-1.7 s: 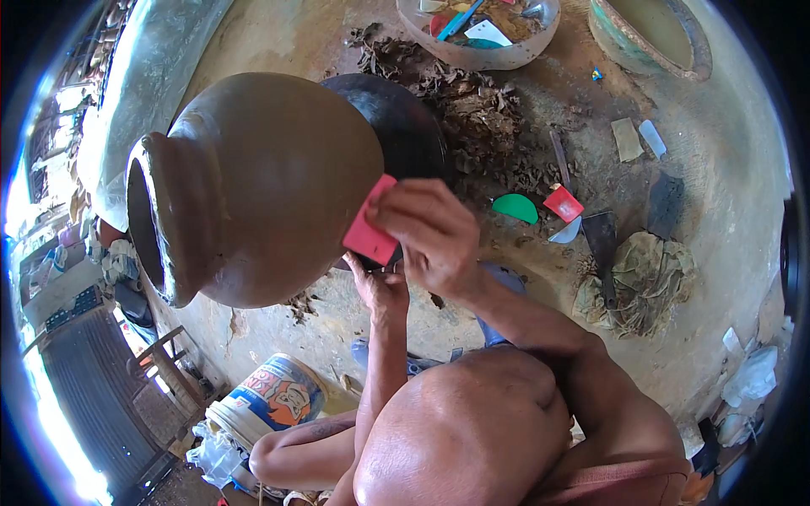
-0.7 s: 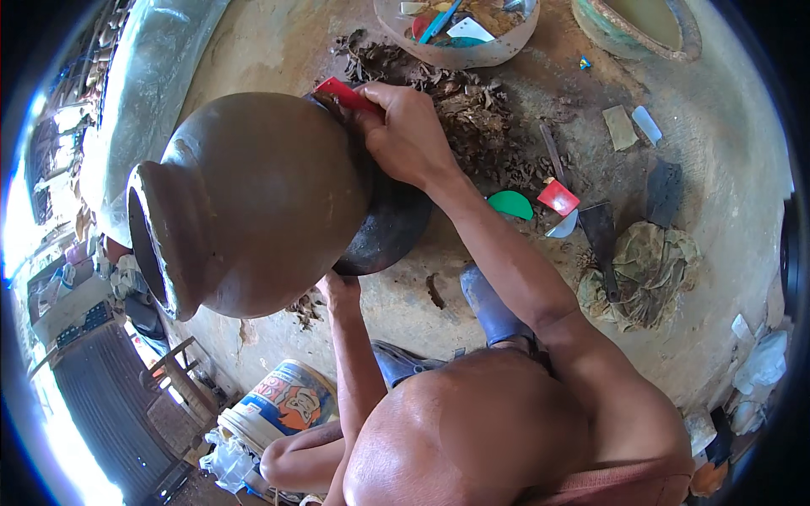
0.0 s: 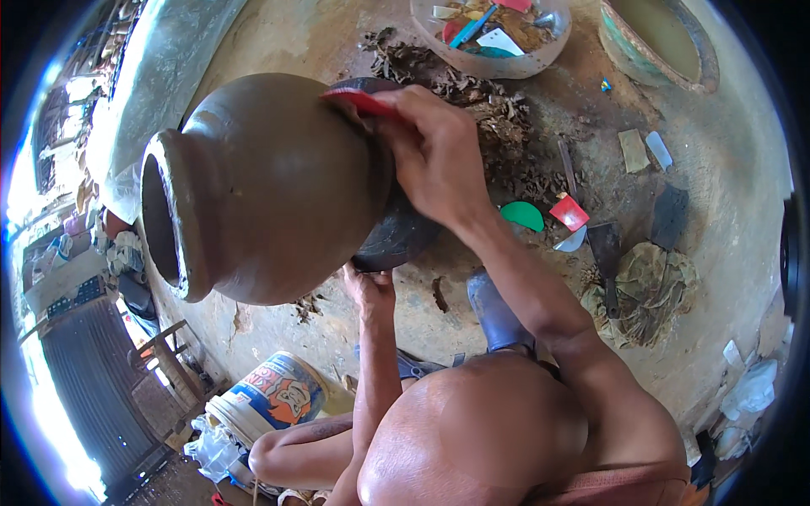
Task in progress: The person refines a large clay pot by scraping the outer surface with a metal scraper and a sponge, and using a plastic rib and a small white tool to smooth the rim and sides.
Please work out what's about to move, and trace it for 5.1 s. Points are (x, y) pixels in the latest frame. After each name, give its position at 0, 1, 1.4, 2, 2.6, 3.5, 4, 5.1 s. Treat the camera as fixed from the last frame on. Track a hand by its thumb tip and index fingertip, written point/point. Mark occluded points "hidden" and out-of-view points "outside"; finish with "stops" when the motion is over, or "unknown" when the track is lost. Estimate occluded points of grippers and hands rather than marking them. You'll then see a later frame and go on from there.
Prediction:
black pottery wheel: (383, 190) (388, 206) (392, 178) (389, 181) (391, 173) (391, 173) (391, 173) (390, 158)
red rectangular plastic rib: (359, 102) (334, 145) (439, 164) (523, 81) (623, 186) stops
small whitish curved scraper: (572, 240) (572, 240) (572, 240) (572, 240) (572, 240) (564, 240) hidden (257, 52)
left hand: (336, 251)/(349, 236) (359, 253)/(375, 243) (369, 250)/(381, 241) (374, 252)/(390, 241) (317, 243)/(321, 228) (328, 244)/(325, 232) (339, 248)/(338, 236) (313, 246)/(318, 234)
right hand: (390, 126)/(365, 109) (357, 157)/(309, 157) (458, 170)/(429, 150) (544, 103)/(534, 77) (637, 191)/(633, 170) (581, 246)/(574, 233) (521, 7)/(522, 6) (289, 25)/(244, 35)

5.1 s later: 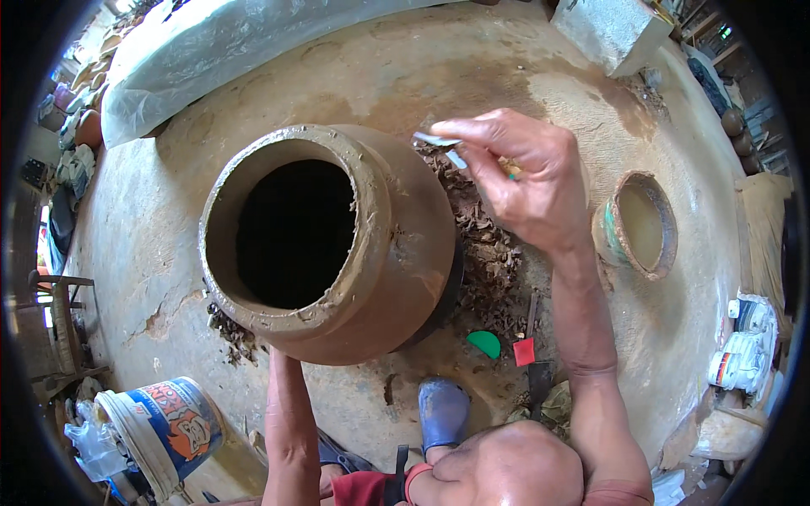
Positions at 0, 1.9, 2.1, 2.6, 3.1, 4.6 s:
black pottery wheel: (449, 276) (427, 324) (427, 331) (441, 320) (433, 327) (434, 316)
small whitish curved scraper: (437, 140) (391, 221) (407, 225) (417, 244) (407, 243) (431, 281)
left hand: (280, 299)/(285, 289) (328, 325)/(339, 318) (383, 340)/(396, 345) (388, 343)/(404, 350) (378, 338)/(395, 342) (368, 328)/(386, 331)
right hand: (471, 143)/(446, 121) (469, 217)/(413, 210) (476, 216)/(420, 211) (483, 243)/(429, 223) (476, 241)/(421, 224) (469, 281)/(440, 268)

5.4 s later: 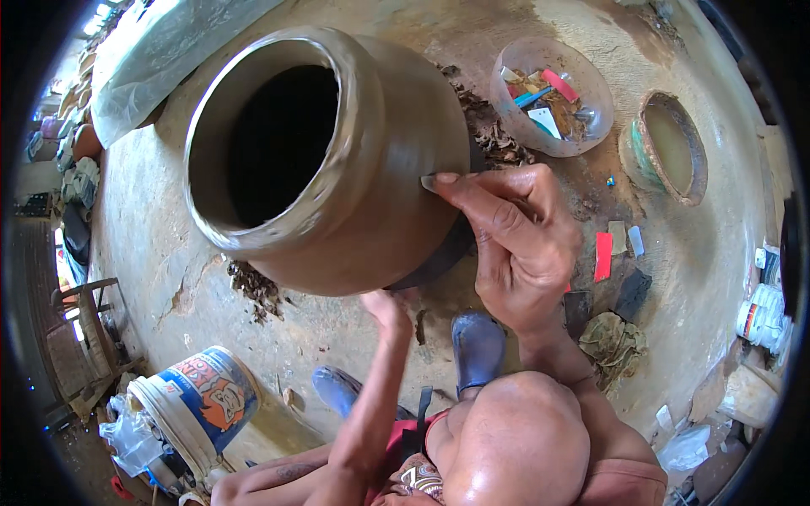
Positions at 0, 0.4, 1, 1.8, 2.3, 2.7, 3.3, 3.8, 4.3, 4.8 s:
large brown clay pot: (327, 161) (313, 160) (299, 165) (301, 169) (288, 173) (285, 171) (294, 169) (283, 166) (280, 162) (287, 169)
black pottery wheel: (449, 234) (433, 229) (431, 176) (430, 177) (419, 180) (418, 183) (425, 184) (412, 187) (402, 200) (411, 204)
small whitish curved scraper: (433, 182) (446, 185) (447, 185) (447, 205) (441, 203) (430, 211) (440, 220) (413, 246) (475, 128) (462, 167)
left hand: (365, 265)/(384, 261) (304, 238)/(308, 223) (321, 248)/(328, 234) (383, 266)/(402, 253) (398, 278)/(414, 274) (381, 280)/(396, 270) (409, 281)/(406, 265) (314, 231)/(319, 224) (290, 218)/(295, 210) (386, 280)/(406, 284)
right hand: (476, 201)/(451, 176) (475, 203)/(464, 184) (474, 205)/(461, 184) (478, 217)/(468, 199) (469, 225)/(463, 206) (454, 231)/(449, 215) (459, 239)/(454, 221) (435, 260)/(431, 249) (493, 152)/(490, 133) (478, 184)/(479, 170)

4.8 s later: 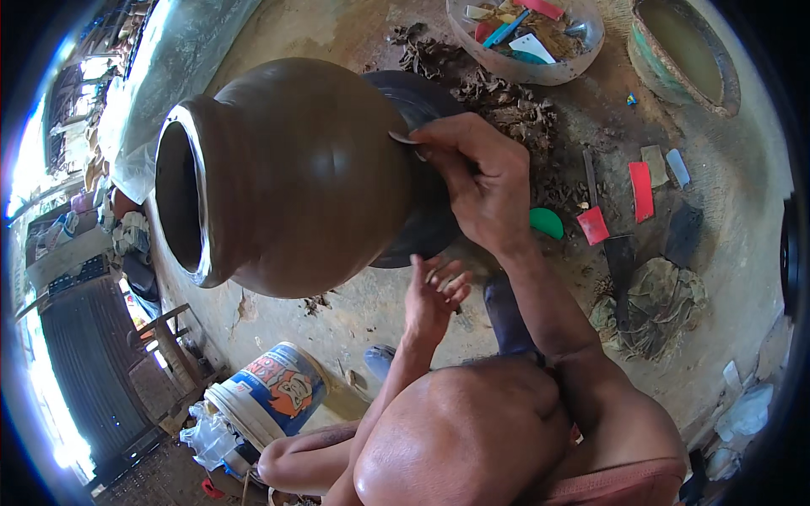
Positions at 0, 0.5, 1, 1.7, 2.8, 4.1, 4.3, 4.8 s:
large brown clay pot: (287, 178) (285, 178) (269, 183) (270, 184) (264, 188) (263, 189) (251, 196) (270, 192)
black pottery wheel: (418, 175) (418, 152) (403, 158) (398, 185) (403, 156) (405, 154) (393, 159) (409, 156)
small whitish curved scraper: (402, 138) (402, 175) (381, 211) (381, 109) (399, 174) (411, 171) (393, 181) (413, 179)
left hand: (407, 256)/(433, 255) (403, 258)/(423, 250) (318, 221)/(329, 210) (312, 220)/(321, 206) (321, 239)/(341, 225) (342, 242)/(363, 240) (352, 252)/(359, 238) (378, 254)/(399, 244)
right hand: (431, 149)/(419, 135) (435, 188)/(422, 174) (410, 226)/(399, 215) (416, 121)/(406, 107) (426, 186)/(411, 175) (432, 188)/(423, 174) (417, 195)/(405, 183) (432, 190)/(426, 178)

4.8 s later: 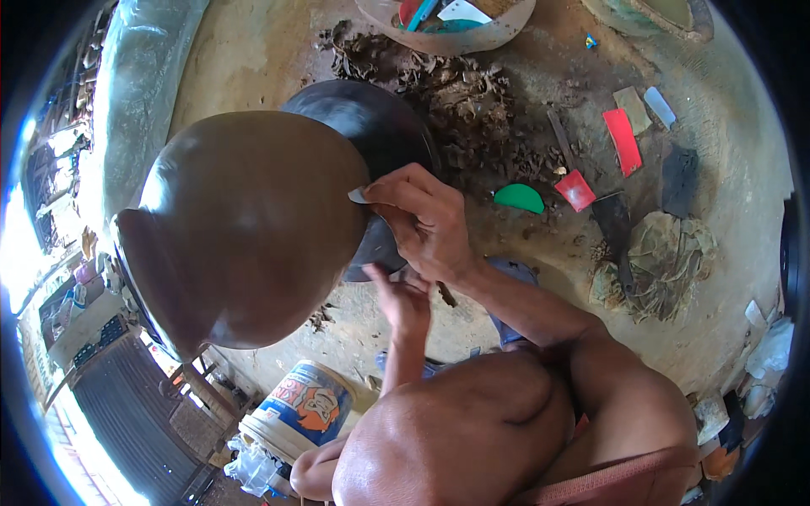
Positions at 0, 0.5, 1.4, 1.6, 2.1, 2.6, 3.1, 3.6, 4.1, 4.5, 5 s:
large brown clay pot: (243, 230) (249, 234) (238, 239) (233, 246) (229, 256) (226, 253) (236, 240) (231, 233) (225, 238) stops
black pottery wheel: (370, 158) (364, 164) (357, 169) (350, 172) (343, 176) (350, 173) (356, 159) (354, 161) (346, 165) (348, 171) (353, 184)
small whitish curved scraper: (359, 196) (360, 193) (356, 195) (353, 193) (347, 186) (349, 186) (362, 170) (355, 165) (357, 179) (364, 201) (327, 136)
left hand: (361, 265)/(383, 248) (403, 268)/(424, 257) (387, 270)/(409, 258) (319, 264)/(335, 254) (324, 270)/(326, 253) (333, 262)/(342, 249) (344, 268)/(369, 255) (371, 266)/(400, 258) (311, 252)/(330, 240) (303, 253)/(313, 239) (300, 243)/(300, 231)
right hand: (384, 200)/(370, 192) (384, 202)/(367, 195) (383, 205)/(362, 196) (382, 203)/(362, 193) (377, 200)/(357, 191) (376, 194)/(356, 183) (387, 181)/(373, 170) (380, 189)/(365, 168) (382, 203)/(367, 183) (383, 214)/(371, 203) (359, 139)/(350, 132)

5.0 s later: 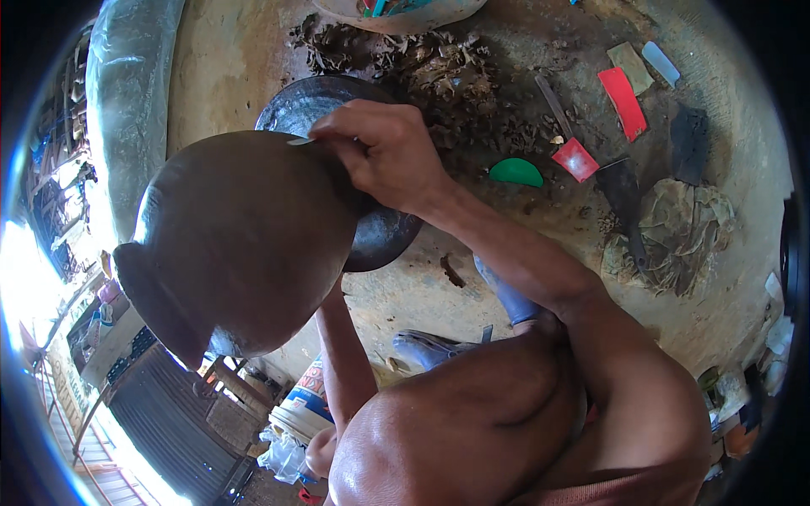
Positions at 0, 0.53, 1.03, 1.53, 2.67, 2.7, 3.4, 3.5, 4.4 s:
large brown clay pot: (238, 244) (239, 246) (239, 246) (241, 242) (241, 244) (240, 245) (243, 241) (246, 236) (279, 209)
black pottery wheel: (354, 171) (346, 155) (348, 155) (354, 174) (358, 163) (357, 163) (345, 171) (349, 154) (376, 145)
small whitish curved scraper: (301, 140) (334, 194) (329, 217) (293, 151) (353, 267) (351, 269) (299, 181) (318, 199) (492, 63)
left hand: (307, 236)/(308, 223) (307, 238)/(309, 225) (308, 240)/(310, 226) (308, 241)/(311, 226) (349, 250)/(359, 225) (350, 250)/(361, 225) (335, 255)/(340, 237) (340, 252)/(349, 231) (340, 260)/(331, 249)
right hand: (334, 138)/(322, 133) (365, 198)/(347, 192) (363, 213)/(344, 213) (333, 149)/(309, 147) (378, 253)/(365, 252) (377, 261)/(365, 259) (332, 178)/(314, 170) (351, 200)/(333, 192) (510, 74)/(503, 66)

